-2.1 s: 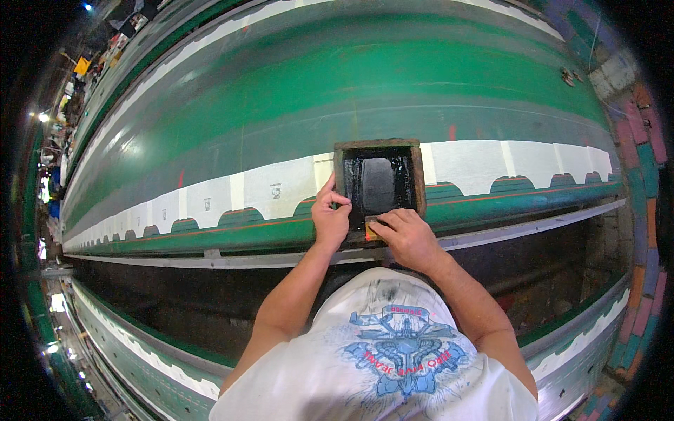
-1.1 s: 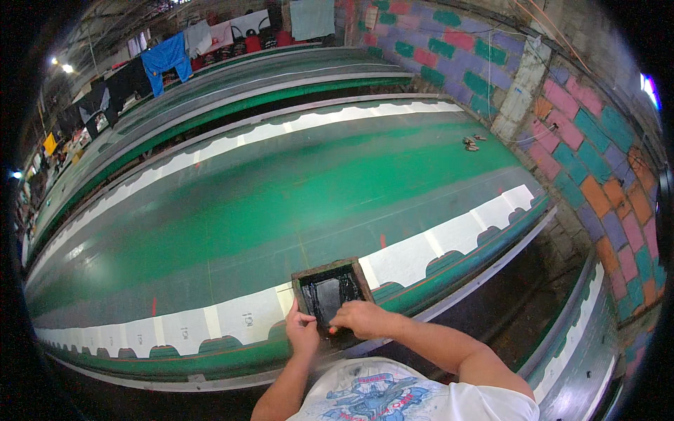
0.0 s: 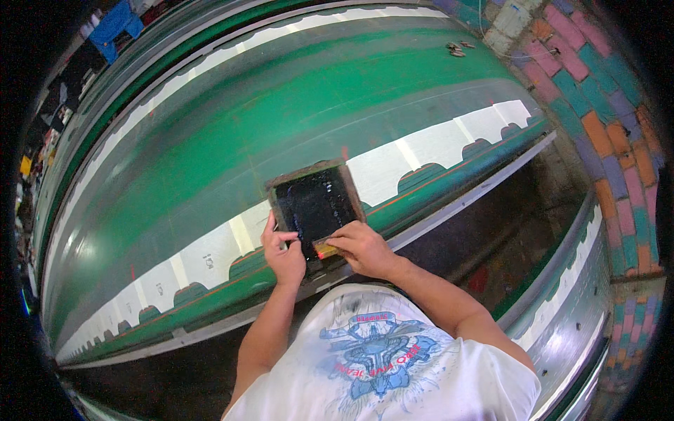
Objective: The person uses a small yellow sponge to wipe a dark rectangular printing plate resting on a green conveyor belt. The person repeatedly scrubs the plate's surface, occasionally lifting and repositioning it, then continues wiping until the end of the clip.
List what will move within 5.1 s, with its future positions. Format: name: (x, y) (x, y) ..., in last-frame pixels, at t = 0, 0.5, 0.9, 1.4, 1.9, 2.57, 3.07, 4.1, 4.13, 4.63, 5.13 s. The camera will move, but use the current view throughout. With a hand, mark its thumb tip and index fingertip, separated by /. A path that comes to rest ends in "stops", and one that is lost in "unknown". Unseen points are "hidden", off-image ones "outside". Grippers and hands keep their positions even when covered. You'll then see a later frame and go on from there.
wooden screen-printing frame with black ink: (316, 213) (373, 191) (374, 191) (375, 191) (375, 191) (375, 189) (425, 163) (440, 162) stops
small yellow-orange squeegee: (330, 247) (391, 217) (390, 216) (375, 187) (367, 165) (388, 216) (442, 188) (438, 141) (438, 139) (451, 162) (451, 167)
left hand: (294, 239)/(294, 238) (349, 213)/(349, 209) (350, 215)/(349, 211) (353, 214)/(354, 212) (354, 214)/(356, 211) (353, 215)/(355, 207) (407, 186)/(411, 180) (423, 181)/(425, 177) stops
right hand: (342, 253)/(331, 242) (405, 220)/(395, 211) (405, 216)/(390, 211) (390, 190)/(373, 183) (382, 168)/(365, 166) (401, 218)/(388, 210) (454, 191)/(448, 181) (449, 146)/(437, 142) (448, 143)/(436, 139) (460, 159)/(447, 158) (460, 171)/(447, 163)

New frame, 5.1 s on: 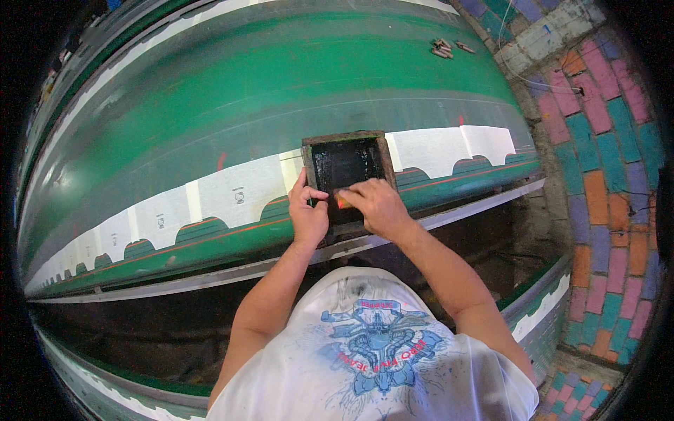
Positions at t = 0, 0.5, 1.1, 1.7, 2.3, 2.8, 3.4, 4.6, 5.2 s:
wooden screen-printing frame with black ink: (350, 182) (356, 178) (428, 166) (427, 166) (429, 167) (431, 167) (445, 161) (485, 156) (485, 158)
small yellow-orange squeegee: (349, 199) (362, 211) (442, 194) (436, 172) (439, 184) (435, 168) (458, 191) (500, 174) (496, 169)
left hand: (321, 202)/(323, 198) (325, 199)/(330, 194) (402, 181)/(406, 176) (401, 182)/(405, 179) (403, 183)/(407, 180) (407, 184)/(411, 181) (424, 178)/(430, 176) (467, 168)/(473, 166) (468, 169)/(473, 167)
right hand: (362, 206)/(343, 193) (377, 220)/(370, 207) (453, 201)/(449, 191) (446, 170)/(435, 168) (451, 183)/(438, 175) (448, 173)/(434, 162) (466, 198)/(465, 186) (505, 175)/(499, 171) (504, 170)/(495, 164)

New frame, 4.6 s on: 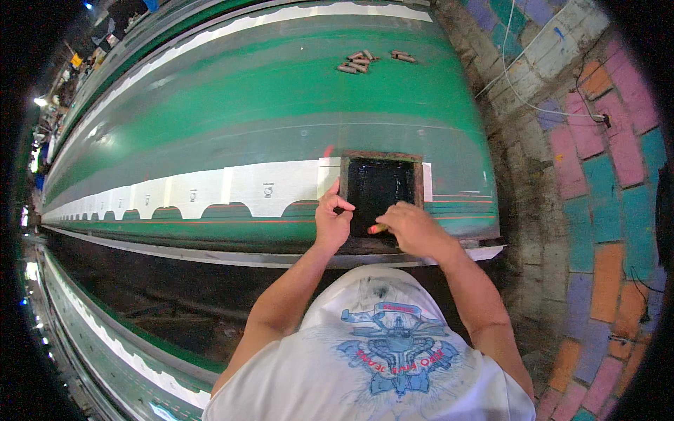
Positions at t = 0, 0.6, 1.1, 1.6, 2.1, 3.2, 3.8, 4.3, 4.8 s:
wooden screen-printing frame with black ink: (381, 200) (382, 202) (382, 201) (380, 199) (452, 215) (541, 191) (499, 130) (463, 75) (438, 38)
small yellow-orange squeegee: (380, 227) (377, 219) (378, 198) (377, 237) (441, 259) (539, 225) (512, 165) (486, 102) (463, 52)
left hand: (348, 212)/(350, 210) (351, 213)/(353, 211) (351, 216)/(352, 214) (348, 212)/(348, 208) (417, 237)/(414, 232) (529, 206)/(532, 202) (493, 160)/(496, 155) (469, 102)/(472, 96) (456, 55)/(459, 53)
right hand: (392, 230)/(381, 223) (393, 223)/(375, 212) (393, 205)/(375, 191) (384, 254)/(379, 231) (500, 236)/(493, 224) (559, 193)/(548, 195) (516, 115)/(509, 125) (472, 58)/(467, 69) (433, 23)/(434, 33)

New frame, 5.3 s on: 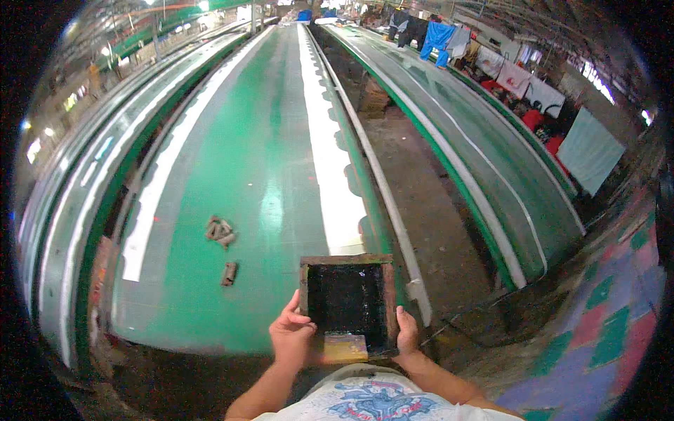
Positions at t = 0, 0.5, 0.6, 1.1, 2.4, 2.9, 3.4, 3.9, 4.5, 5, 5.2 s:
wooden screen-printing frame with black ink: (348, 308) (413, 277) (424, 278) (411, 290) (358, 277) (360, 278) stops
small yellow-orange squeegee: (344, 348) (412, 317) (428, 314) (429, 319) (384, 274) (384, 275) (386, 274) (368, 280) (382, 285) (360, 286) (383, 283)
left hand: (315, 326)/(308, 323) (386, 299)/(384, 297) (402, 299)/(400, 298) (396, 319)/(396, 323) (371, 303)/(367, 301) (369, 305)/(366, 303) (373, 299)/(373, 299) (376, 305)/(358, 309) (372, 310)/(361, 312) (372, 306)/(359, 308) (375, 305)/(361, 306)
right hand: (401, 306)/(386, 314) (452, 274)/(440, 280) (459, 269)/(448, 275) (441, 261)/(427, 267) (371, 249)/(357, 244) (375, 248)/(360, 242) (402, 260)/(394, 270) (378, 261)/(377, 277) (389, 265)/(384, 278) (372, 267)/(366, 284) (394, 266)/(388, 281)

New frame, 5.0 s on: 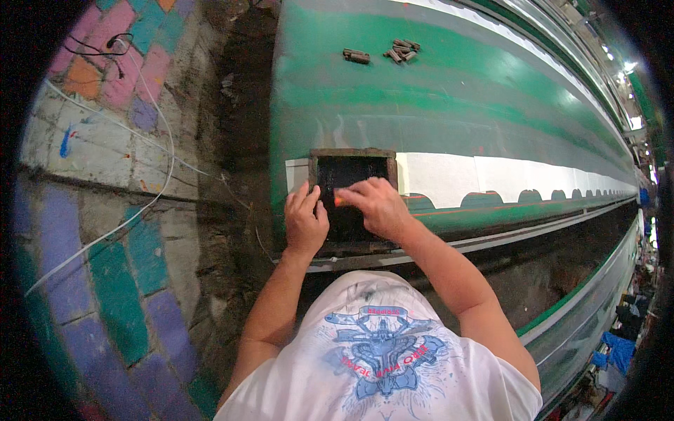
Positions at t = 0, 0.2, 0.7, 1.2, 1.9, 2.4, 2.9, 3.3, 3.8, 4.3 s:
wooden screen-printing frame with black ink: (353, 199) (353, 198) (383, 196) (439, 193) (439, 192) (444, 194) (444, 193) (442, 192) (482, 189) (497, 191)
small yellow-orange squeegee: (348, 197) (348, 227) (378, 230) (435, 227) (433, 195) (433, 214) (433, 174) (432, 222) (473, 218) (494, 218)
left hand: (318, 203)/(316, 187) (319, 208)/(318, 189) (350, 210)/(355, 200) (410, 203)/(412, 195) (410, 202)/(409, 181) (412, 198)/(413, 180) (416, 198)/(413, 179) (411, 205)/(414, 181) (458, 203)/(466, 191) (477, 201)/(481, 193)
right hand: (365, 206)/(342, 192) (364, 236)/(342, 221) (397, 243)/(392, 228) (457, 238)/(455, 227) (457, 198)/(443, 192) (455, 222)/(443, 208) (453, 185)/(441, 173) (453, 230)/(443, 218) (495, 226)/(495, 214) (514, 224)/(514, 215)

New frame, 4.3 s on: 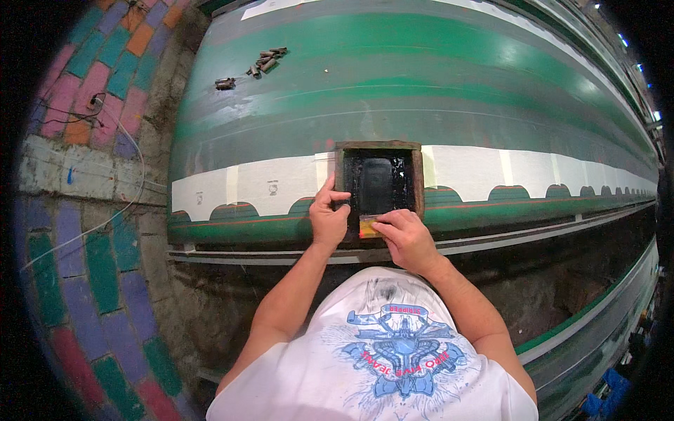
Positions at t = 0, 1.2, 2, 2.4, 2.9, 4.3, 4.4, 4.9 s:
wooden screen-printing frame with black ink: (379, 192) (388, 192) (383, 191) (413, 188) (464, 186) (472, 186) stops
small yellow-orange squeegee: (375, 226) (380, 226) (375, 227) (410, 230) (474, 220) (472, 210) (471, 190) (472, 205)
left hand: (346, 206)/(348, 196) (358, 208)/(357, 208) (353, 205)/(354, 204) (382, 205)/(384, 204) (434, 198)/(436, 198) (443, 194)/(445, 179) stops
right hand: (387, 237)/(376, 224) (397, 232)/(374, 219) (387, 237)/(370, 222) (421, 243)/(413, 228) (484, 229)/(479, 218) (486, 210)/(471, 202) (485, 191)/(469, 187) (482, 212)/(471, 200)

